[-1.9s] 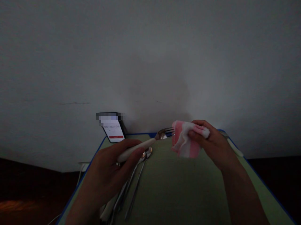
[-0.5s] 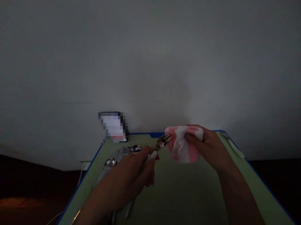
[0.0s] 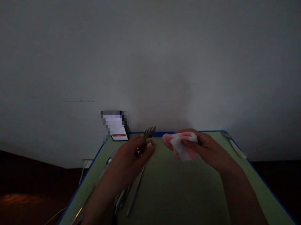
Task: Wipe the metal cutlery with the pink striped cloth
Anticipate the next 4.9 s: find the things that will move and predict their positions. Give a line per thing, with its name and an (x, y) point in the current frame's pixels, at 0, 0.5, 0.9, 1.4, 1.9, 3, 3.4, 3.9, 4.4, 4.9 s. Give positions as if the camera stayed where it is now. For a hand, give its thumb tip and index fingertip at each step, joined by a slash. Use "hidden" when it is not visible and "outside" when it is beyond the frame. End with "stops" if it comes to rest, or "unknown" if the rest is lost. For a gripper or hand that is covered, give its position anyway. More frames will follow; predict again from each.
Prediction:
white-handled metal fork: (149, 144) (152, 154) (154, 162) (164, 153) (170, 154) (174, 157) (176, 166) (173, 174) (171, 176) (181, 165)
pink and white striped cloth: (181, 145) (181, 151) (178, 148) (177, 165) (189, 173) (192, 178) (196, 192) (197, 207) (196, 207) (196, 187)
left hand: (153, 148)/(152, 151) (152, 143)/(154, 139) (154, 147)/(155, 149) (159, 148)/(155, 147) (157, 150)/(154, 159) (161, 151)/(160, 157) (169, 164)/(167, 164) (171, 170)/(164, 180) (172, 173)/(165, 183) (168, 165)/(173, 158)
right hand: (185, 142)/(179, 135) (184, 141)/(181, 134) (184, 142)/(177, 138) (175, 157)/(166, 155) (179, 162)/(181, 165) (182, 165)/(187, 168) (180, 185)/(185, 178) (176, 200)/(180, 187) (177, 200)/(180, 187) (185, 184)/(188, 180)

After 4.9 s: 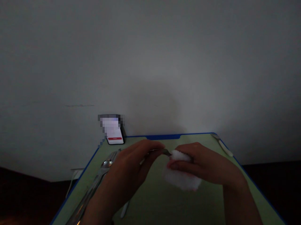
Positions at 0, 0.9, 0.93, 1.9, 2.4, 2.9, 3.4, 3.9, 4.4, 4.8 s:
white-handled metal fork: (169, 155) (163, 161) (163, 161) (163, 161) (164, 159) (163, 164) (170, 170) (160, 173) (165, 167) (168, 152)
pink and white striped cloth: (182, 172) (178, 184) (178, 185) (182, 181) (181, 180) (187, 197) (194, 195) (185, 197) (184, 192) (186, 172)
left hand: (158, 155)/(162, 150) (165, 162)/(159, 174) (163, 163)/(158, 173) (152, 157)/(146, 171) (160, 157)/(153, 171) (154, 149)/(152, 159) (153, 185)/(156, 162) (160, 186)/(160, 166) (163, 176)/(168, 165) (156, 156)/(159, 141)
right hand: (171, 168)/(176, 168) (165, 174)/(174, 175) (166, 174)/(175, 175) (169, 174)/(179, 173) (168, 171)/(177, 172) (168, 180)/(180, 178) (175, 188)/(182, 178) (168, 190)/(171, 181) (168, 182)/(170, 176) (173, 163)/(181, 162)

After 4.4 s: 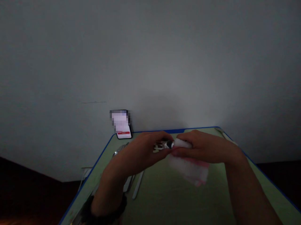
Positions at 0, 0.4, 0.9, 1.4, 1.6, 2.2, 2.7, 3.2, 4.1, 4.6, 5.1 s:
white-handled metal fork: (171, 145) (173, 132) (173, 131) (173, 134) (173, 135) (164, 126) (161, 124) (159, 126) (158, 147) (166, 151) (171, 153)
pink and white striped cloth: (189, 163) (190, 148) (193, 153) (194, 156) (193, 158) (186, 155) (185, 153) (184, 153) (183, 152) (191, 160) (194, 163)
left hand: (170, 151)/(174, 144) (163, 135)/(165, 124) (166, 135)/(165, 120) (171, 142)/(168, 126) (170, 144)/(166, 129) (160, 126)/(160, 118) (159, 120)/(168, 123) (160, 126)/(162, 137) (168, 147)/(166, 155) (177, 151)/(168, 165) (183, 153)/(174, 164)
right hand: (175, 154)/(176, 154) (178, 139)/(185, 142) (180, 137)/(189, 145) (178, 144)/(185, 147) (178, 147)/(182, 150) (177, 146)/(178, 147) (178, 139)/(178, 145) unknown

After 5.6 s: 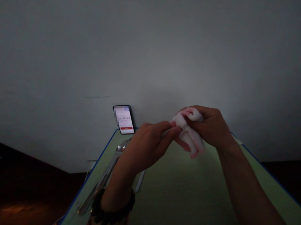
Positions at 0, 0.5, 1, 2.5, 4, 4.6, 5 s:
white-handled metal fork: (168, 131) (170, 135) (168, 132) (172, 132) (169, 125) (159, 144) (160, 126)
pink and white striped cloth: (189, 131) (191, 143) (198, 138) (194, 138) (186, 127) (180, 163) (177, 130)
left hand: (178, 131)/(172, 140) (181, 138)/(176, 150) (167, 133)/(167, 133) (176, 135)/(176, 136) (174, 131)/(170, 121) (163, 150)/(164, 145) (163, 132)/(162, 126)
right hand: (183, 119)/(179, 117) (182, 133)/(180, 134) (192, 133)/(190, 133) (187, 125)/(188, 133) (182, 114)/(184, 119) (171, 151)/(175, 152) (176, 118)/(176, 124)

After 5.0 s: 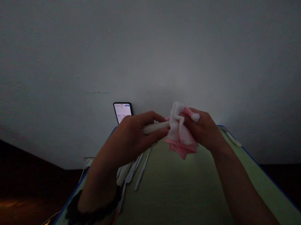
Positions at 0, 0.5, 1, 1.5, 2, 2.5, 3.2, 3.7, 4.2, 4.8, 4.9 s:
white-handled metal fork: (165, 125) (162, 130) (153, 129) (159, 141) (168, 157) (168, 151) (171, 158) (172, 154) (173, 156) stops
pink and white striped cloth: (182, 130) (198, 133) (181, 132) (185, 149) (182, 167) (180, 171) (183, 181) (181, 180) (181, 182) (185, 183) (188, 181)
left hand: (168, 131)/(166, 125) (160, 139)/(163, 129) (156, 137)/(161, 115) (163, 147)/(161, 150) (171, 153)/(169, 149) (174, 151)/(170, 142) (171, 150)/(171, 152) (171, 154)/(170, 165) (172, 153)/(170, 165) (167, 148)/(167, 158) (166, 146)/(166, 157)
right hand: (182, 118)/(180, 124) (197, 123)/(196, 129) (182, 125)/(181, 119) (189, 142)/(182, 140) (181, 172)/(175, 165) (180, 162)/(175, 160) (180, 170)/(177, 171) (177, 166)/(174, 173) (175, 168)/(177, 175) (177, 168)/(179, 176) (180, 166)/(181, 173)

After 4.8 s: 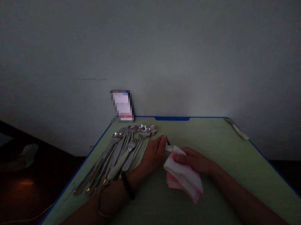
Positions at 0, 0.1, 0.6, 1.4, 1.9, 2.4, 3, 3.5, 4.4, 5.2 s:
white-handled metal fork: (172, 149) (173, 148) (175, 148) (175, 150) (178, 147) (179, 149) (176, 147) stops
pink and white striped cloth: (183, 173) (186, 171) (188, 168) (185, 170) (192, 165) (196, 166) (188, 168) stops
left hand: (166, 137)/(166, 148) (164, 135)/(164, 147) (168, 138)/(169, 149) (176, 147)/(171, 157) (168, 136)/(169, 142) (173, 143)/(173, 144) (177, 145)/(173, 151) stops
right hand: (175, 158)/(177, 166) (179, 156)/(179, 163) (181, 154)/(182, 160) (176, 156)/(181, 163) (183, 149)/(183, 156) (185, 150)/(186, 158) (180, 155)/(180, 161) stops

